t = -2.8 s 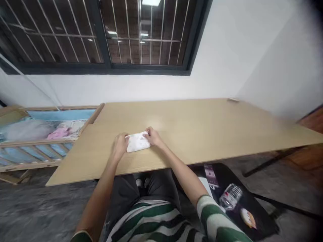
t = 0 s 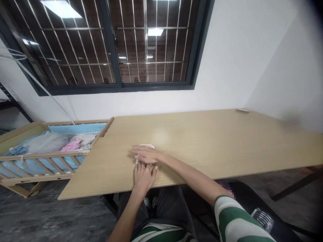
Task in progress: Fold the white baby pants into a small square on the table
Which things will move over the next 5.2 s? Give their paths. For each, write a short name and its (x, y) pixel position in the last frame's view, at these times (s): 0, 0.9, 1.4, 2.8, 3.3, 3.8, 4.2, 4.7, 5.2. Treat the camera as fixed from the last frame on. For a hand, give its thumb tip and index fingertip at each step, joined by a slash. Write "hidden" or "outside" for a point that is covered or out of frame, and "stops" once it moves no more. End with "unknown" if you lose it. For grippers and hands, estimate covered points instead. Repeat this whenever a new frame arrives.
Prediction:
white patterned baby pants: (145, 155) (145, 156) (119, 190) (112, 190) (152, 152) (148, 153) stops
left hand: (155, 167)/(149, 159) (137, 156)/(133, 158) (114, 188)/(112, 189) unknown
right hand: (136, 158)/(129, 152) (147, 144)/(147, 140) (130, 176)/(132, 173) (148, 160)/(141, 159) (168, 131)/(165, 131) (162, 135)/(160, 134) stops

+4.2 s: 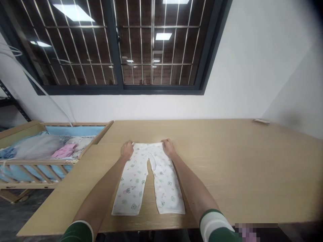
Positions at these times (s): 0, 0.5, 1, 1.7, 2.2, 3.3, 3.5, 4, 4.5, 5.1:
white patterned baby pants: (146, 165) (145, 165) (145, 166) (136, 175) (132, 177) (133, 178) (134, 177) (134, 176) (134, 179) (140, 165)
left hand: (133, 144)/(132, 144) (173, 181)/(164, 185) (181, 206)/(178, 210) (120, 200)/(118, 213) (120, 207)/(118, 201) (133, 226)/(134, 205) (138, 225)/(137, 204) (122, 226)/(128, 210) (118, 210)/(125, 202) (133, 152)/(136, 150)
right hand: (164, 143)/(161, 141) (163, 143)/(162, 143) (164, 145)/(162, 143) (140, 139)/(140, 136) (127, 144)/(127, 140) (134, 147)/(132, 142) (134, 146)/(131, 139) (134, 223)/(134, 208) (145, 199)/(142, 199) (146, 150)/(145, 149)

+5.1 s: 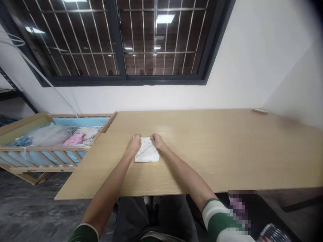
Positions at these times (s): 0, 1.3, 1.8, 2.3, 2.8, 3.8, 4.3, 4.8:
left hand: (141, 139)/(143, 138) (152, 171)/(149, 161) (139, 161)/(141, 162) (138, 157)/(139, 155) (140, 145)/(141, 143) (150, 152)/(145, 142) (143, 152)/(147, 147) (146, 157)/(141, 154)
right hand: (152, 138)/(151, 137) (144, 145)/(141, 139) (155, 161)/(154, 160) (159, 150)/(158, 154) (158, 140)/(158, 140) (154, 150)/(153, 143) (158, 150)/(154, 145) (150, 143)/(152, 136)

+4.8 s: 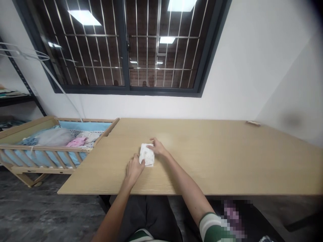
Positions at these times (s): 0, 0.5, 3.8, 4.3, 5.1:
white patterned baby pants: (147, 155) (147, 153) (104, 200) (146, 173) (148, 156)
left hand: (143, 159)/(139, 156) (156, 172)/(150, 163) (71, 183)/(74, 182) (116, 147)/(112, 153) (141, 138)/(141, 140)
right hand: (148, 146)/(150, 140) (140, 161)/(135, 155) (147, 190)/(138, 187) (174, 149)/(170, 145) (168, 143)/(164, 141)

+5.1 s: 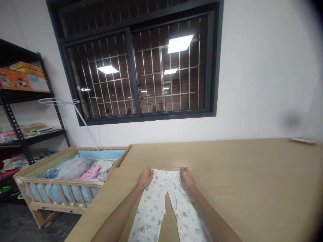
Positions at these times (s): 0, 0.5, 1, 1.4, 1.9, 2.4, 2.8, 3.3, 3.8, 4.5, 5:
white patterned baby pants: (163, 195) (162, 187) (163, 187) (165, 180) (165, 180) (165, 179) (164, 184) (163, 188) (163, 188) (162, 189) (161, 191)
left hand: (153, 170)/(152, 172) (152, 166)/(150, 166) (149, 167)/(149, 169) (150, 167)/(150, 170) (150, 166)/(150, 167) stops
right hand: (186, 175)/(180, 173) (178, 165)/(176, 166) (178, 166)/(176, 166) (180, 166)/(177, 167) (180, 165)/(178, 165) (180, 164)/(177, 166) (179, 164)/(177, 166) (178, 164)/(176, 165) (178, 164)/(176, 164) stops

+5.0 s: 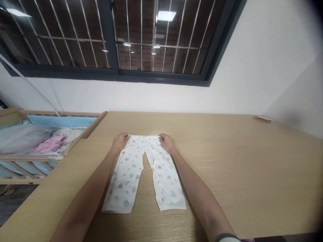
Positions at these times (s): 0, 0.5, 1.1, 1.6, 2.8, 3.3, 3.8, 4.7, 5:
white patterned baby pants: (141, 160) (142, 159) (141, 160) (134, 168) (129, 164) (127, 172) (126, 172) (131, 195) (132, 178)
left hand: (129, 136)/(129, 135) (147, 140)/(144, 141) (184, 200)/(179, 201) (138, 193)/(134, 209) (125, 229)/(124, 207) (123, 227)/(125, 207) (123, 226)/(126, 206) outside (103, 210)/(115, 202)
right hand: (160, 137)/(158, 137) (160, 134)/(159, 136) (159, 135)/(159, 136) (149, 128)/(149, 127) (112, 203)/(104, 185) (124, 150)/(123, 141) (126, 148)/(123, 139) outside (143, 207)/(136, 205)

